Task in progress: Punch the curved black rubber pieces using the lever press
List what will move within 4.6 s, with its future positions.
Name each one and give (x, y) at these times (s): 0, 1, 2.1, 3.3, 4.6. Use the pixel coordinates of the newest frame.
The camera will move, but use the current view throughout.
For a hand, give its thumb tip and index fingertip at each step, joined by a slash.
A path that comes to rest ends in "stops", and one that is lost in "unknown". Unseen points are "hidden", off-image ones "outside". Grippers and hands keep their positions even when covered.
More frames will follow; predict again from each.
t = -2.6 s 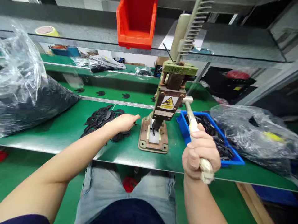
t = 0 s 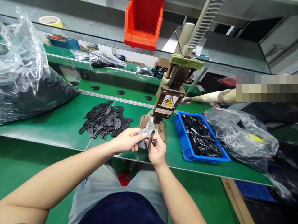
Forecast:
curved black rubber piece: (145, 137) (145, 143) hidden hidden hidden
thin black strip: hidden hidden hidden (166, 142) (146, 133)
left hand: (149, 134)/(142, 140) (151, 140)/(146, 139) (145, 147)/(141, 151) (145, 148)/(147, 141) (142, 135)/(144, 134)
right hand: (146, 139)/(147, 139) (151, 149)/(149, 145) (198, 109)/(202, 105) (172, 141)/(169, 140) (175, 136)/(175, 130)

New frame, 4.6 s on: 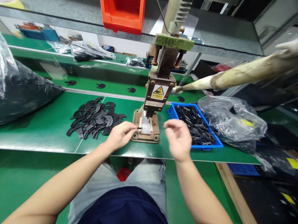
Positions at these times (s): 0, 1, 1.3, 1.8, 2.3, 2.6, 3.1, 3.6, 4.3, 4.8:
tape-wrapped press lever: (233, 76) (183, 116) stops
curved black rubber piece: hidden hidden (121, 116) (125, 112) (132, 116) (139, 114) (142, 119) (142, 121) stops
left hand: (135, 131)/(137, 130) (126, 112)/(128, 111) (122, 118)/(120, 113) (125, 113)/(125, 113) (132, 118)/(133, 114) (141, 117)/(137, 118) (147, 118)/(141, 119) (148, 120)/(146, 119) (147, 117)/(144, 120) (116, 121)/(119, 116)
right hand: (167, 128)/(168, 122) (177, 140)/(180, 146) stops

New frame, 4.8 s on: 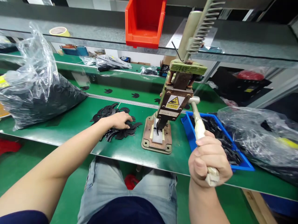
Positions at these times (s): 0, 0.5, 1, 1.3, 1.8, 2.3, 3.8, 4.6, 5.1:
tape-wrapped press lever: (200, 129) (200, 129) (199, 129) (198, 130) (198, 130) (198, 129) (260, 94) stops
curved black rubber piece: (157, 130) (157, 130) (157, 130) (157, 130) (157, 130) (157, 130) (148, 139) (155, 153) hidden
curved black rubber piece: hidden (130, 121) (138, 123) (144, 128) (152, 125) (152, 127) (142, 141) (151, 152) hidden
left hand: (128, 127)/(132, 122) (128, 129)/(129, 125) (135, 125)/(137, 125) (145, 129)/(141, 130) (156, 127)/(150, 128) (156, 128)/(150, 128) (149, 142)/(144, 139) (154, 147)/(148, 150) (146, 146)/(142, 150)
right hand: (196, 157)/(198, 163) (196, 156)/(198, 162) (198, 157)/(198, 163) (196, 156)/(197, 162) (196, 157)/(197, 162) (199, 156)/(199, 164) (152, 149)/(150, 147) (163, 153)/(159, 150) (205, 104)/(209, 102)

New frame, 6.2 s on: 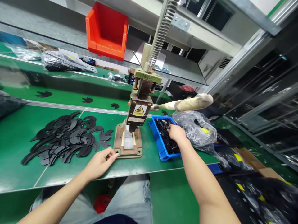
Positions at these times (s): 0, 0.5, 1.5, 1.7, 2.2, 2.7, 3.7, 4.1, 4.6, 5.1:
tape-wrapped press lever: (184, 105) (184, 105) (185, 104) (180, 114) (159, 129) stops
thin black strip: hidden (126, 156) (126, 134) (128, 134) hidden hidden hidden hidden hidden hidden
curved black rubber piece: hidden hidden hidden hidden (107, 135) (106, 135) (112, 137) (115, 129) (124, 133) (125, 132)
left hand: (117, 156)/(113, 160) (120, 163)/(121, 156) (120, 135)/(123, 135) (122, 136)/(126, 135) (108, 127)/(112, 126) (103, 140)/(107, 133) (110, 139)/(110, 139) (119, 132)/(113, 133) (129, 131)/(123, 133) (128, 133)/(126, 133)
right hand: (165, 129)/(167, 127) (134, 160)/(132, 156) (180, 112)/(182, 95) (173, 113)/(172, 115) (155, 148)/(155, 149) (156, 149)/(156, 152) stops

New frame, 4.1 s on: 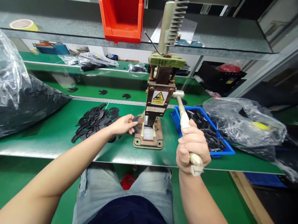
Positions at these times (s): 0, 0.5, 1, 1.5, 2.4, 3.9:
curved black rubber piece: (136, 120) (144, 124) (145, 123) (148, 127) stops
curved black rubber piece: hidden hidden hidden hidden (131, 121) (141, 123)
left hand: (139, 124)/(134, 124) (149, 123)/(144, 125) (149, 125)/(147, 125) (133, 119)/(133, 118) (135, 125)/(127, 123) (147, 125)/(141, 125)

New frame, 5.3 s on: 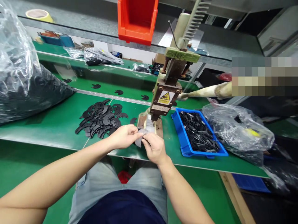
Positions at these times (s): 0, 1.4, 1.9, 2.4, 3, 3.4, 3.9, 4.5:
curved black rubber piece: (144, 133) (152, 145) hidden hidden hidden hidden hidden hidden
curved black rubber piece: (139, 139) (148, 145) hidden hidden hidden hidden hidden hidden
thin black strip: hidden hidden hidden hidden hidden (171, 136) (143, 149) (144, 125)
left hand: (144, 134)/(133, 139) (152, 144)/(151, 143) (137, 144)/(134, 147) (137, 145)/(134, 149) (138, 147)/(134, 150) (141, 144)/(144, 139) (139, 151)/(144, 148) (142, 128)/(143, 127)
right hand: (144, 141)/(142, 140) (160, 144)/(157, 143) (186, 108)/(188, 107) unknown

